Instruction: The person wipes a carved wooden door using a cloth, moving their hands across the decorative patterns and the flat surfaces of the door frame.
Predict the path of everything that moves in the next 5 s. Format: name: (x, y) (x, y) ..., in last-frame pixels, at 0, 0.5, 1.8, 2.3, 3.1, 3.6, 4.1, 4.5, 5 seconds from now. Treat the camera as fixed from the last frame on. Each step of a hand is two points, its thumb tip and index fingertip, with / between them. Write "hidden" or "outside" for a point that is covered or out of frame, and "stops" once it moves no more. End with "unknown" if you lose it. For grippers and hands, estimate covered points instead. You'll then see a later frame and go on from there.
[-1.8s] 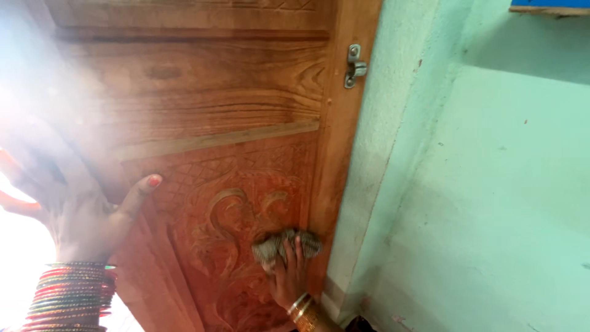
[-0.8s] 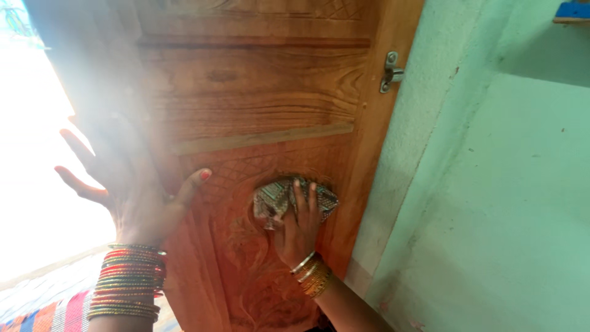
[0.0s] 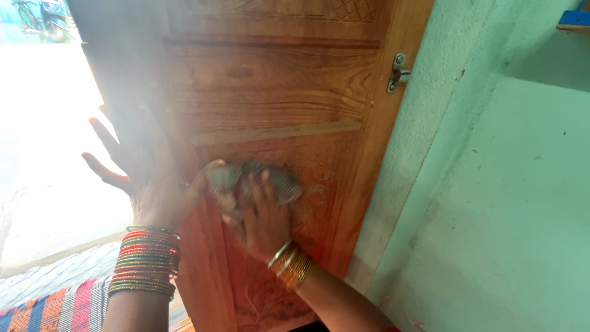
grey checked cloth: (253, 184) (237, 180) (253, 268) (287, 205) (334, 222) (360, 145) (364, 129) (350, 174) (349, 184)
left hand: (222, 162)/(140, 101) (206, 147)/(136, 101) (231, 156)/(130, 97) (212, 155)/(143, 100) (327, 182)/(346, 104) (319, 176)/(347, 105) (317, 174)/(346, 104) (328, 180)/(347, 108) (344, 177)/(351, 105)
right hand: (226, 216)/(239, 183) (209, 214)/(213, 175) (253, 293)/(246, 276) (272, 234)/(275, 212) (326, 239)/(327, 216) (342, 160)/(343, 138) (346, 146)/(350, 119) (334, 187)/(342, 164) (333, 194)/(334, 176)

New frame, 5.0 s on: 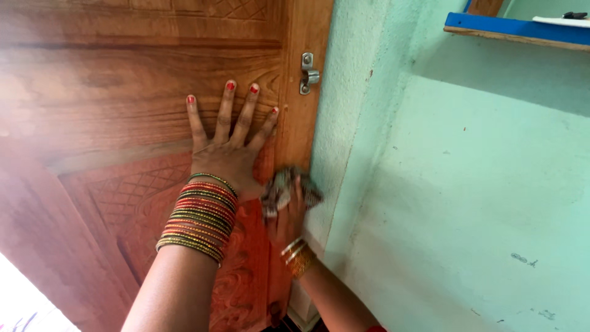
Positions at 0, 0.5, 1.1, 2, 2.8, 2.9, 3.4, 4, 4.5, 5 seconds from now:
grey checked cloth: (289, 192) (294, 151) (270, 156) (210, 208) (173, 275) (188, 287) (221, 231) (256, 240) (258, 246) (237, 227)
left hand: (275, 189)/(276, 111) (277, 179)/(279, 102) (149, 204)/(95, 126) (130, 199)/(104, 144) (136, 222)/(100, 145) (140, 223)/(100, 145) (139, 220)/(99, 145) (139, 220)/(99, 145) (144, 218)/(51, 145) (140, 289)/(84, 223)
right hand: (273, 204)/(274, 185) (285, 166)/(291, 138) (251, 173)/(264, 149) (194, 234)/(189, 207) (165, 300)/(140, 281) (183, 311)/(156, 300) (214, 248)/(204, 230) (258, 251)/(251, 229) (233, 262)/(261, 233) (220, 252)/(236, 227)

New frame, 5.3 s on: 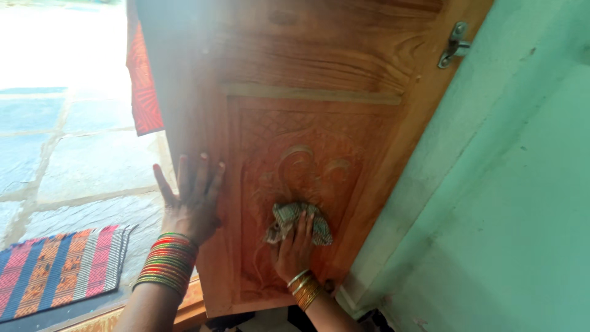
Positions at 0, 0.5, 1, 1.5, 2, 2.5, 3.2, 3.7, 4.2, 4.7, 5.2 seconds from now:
grey checked cloth: (299, 224) (277, 204) (262, 243) (262, 268) (308, 239) (297, 272) (316, 272) (298, 263) (281, 290) (254, 298) (307, 294)
left hand: (221, 224)/(220, 164) (222, 229)/(223, 170) (221, 227)/(224, 169) (237, 242)/(217, 170) (238, 239)/(217, 168) (238, 241)/(214, 169) (238, 240)/(210, 164) (257, 252)/(222, 211) (257, 252)/(220, 212) (254, 254)/(219, 215) (256, 255)/(219, 218)
right hand: (273, 238)/(291, 218) (261, 232)/(260, 210) (244, 266)/(251, 248) (262, 291)/(251, 274) (292, 260)/(295, 245) (295, 286)/(292, 280) (298, 284)/(307, 281) (282, 279)/(289, 265) (277, 310)/(273, 299) (255, 315)/(246, 305) (318, 308)/(304, 298)

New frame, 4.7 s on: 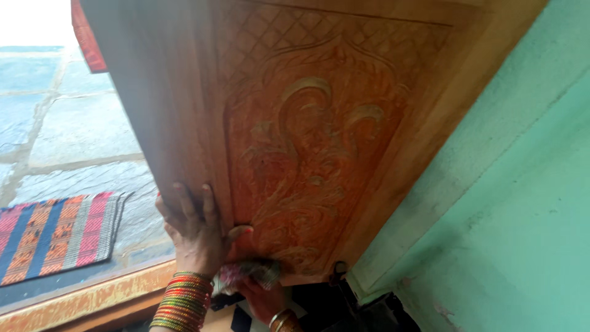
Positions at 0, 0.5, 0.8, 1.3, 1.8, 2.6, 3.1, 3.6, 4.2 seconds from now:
grey checked cloth: (245, 276) (303, 275) (315, 272) (346, 245) (371, 213) (345, 235) (349, 229) (351, 242) (200, 209)
left hand: (246, 230)/(206, 184) (247, 231)/(207, 187) (247, 230)/(207, 187) (245, 229)/(205, 189) (271, 284)/(304, 265) (253, 291)/(263, 245) (240, 284)/(257, 245) (253, 296)/(244, 248) (235, 310)/(234, 272)
right hand: (246, 293)/(237, 283) (313, 290)/(300, 278) (321, 290)/(311, 276) (348, 262)/(353, 250) (344, 230)/(370, 207) (325, 245)/(341, 233) (329, 240)/(347, 229) (344, 251)/(353, 235) (206, 241)/(186, 215)

